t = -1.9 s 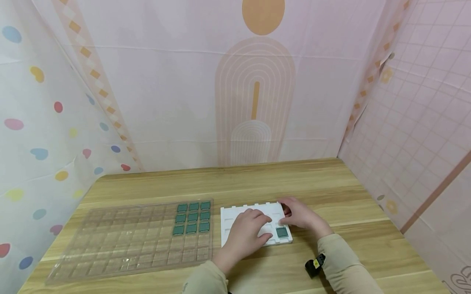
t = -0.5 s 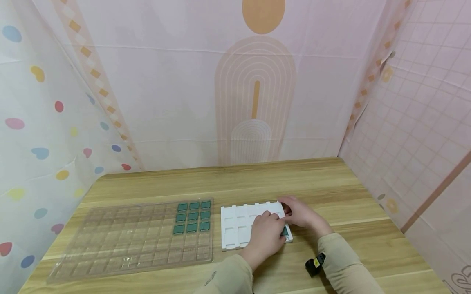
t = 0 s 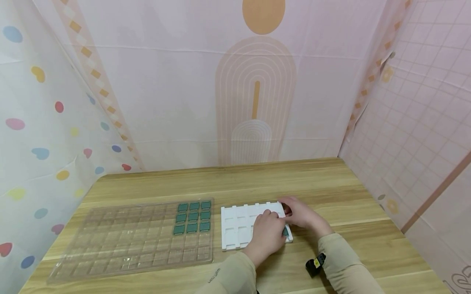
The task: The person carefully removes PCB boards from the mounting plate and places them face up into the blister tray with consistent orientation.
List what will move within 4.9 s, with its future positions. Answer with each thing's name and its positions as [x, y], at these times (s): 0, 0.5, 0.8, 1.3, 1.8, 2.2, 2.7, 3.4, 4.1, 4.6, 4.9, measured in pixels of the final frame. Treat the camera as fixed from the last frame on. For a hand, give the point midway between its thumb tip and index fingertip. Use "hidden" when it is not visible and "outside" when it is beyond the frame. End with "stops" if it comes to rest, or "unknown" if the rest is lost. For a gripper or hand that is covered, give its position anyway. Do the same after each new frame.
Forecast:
small green square PCB: [284, 232] [284, 231] [284, 231] [284, 231] [285, 231] [285, 229] [284, 226] [276, 223] [263, 222] [252, 227] hidden
left hand: [270, 232] [269, 232] [269, 232] [269, 233] [271, 232] [272, 230] [271, 226] [265, 224] [252, 222] [242, 226] unknown

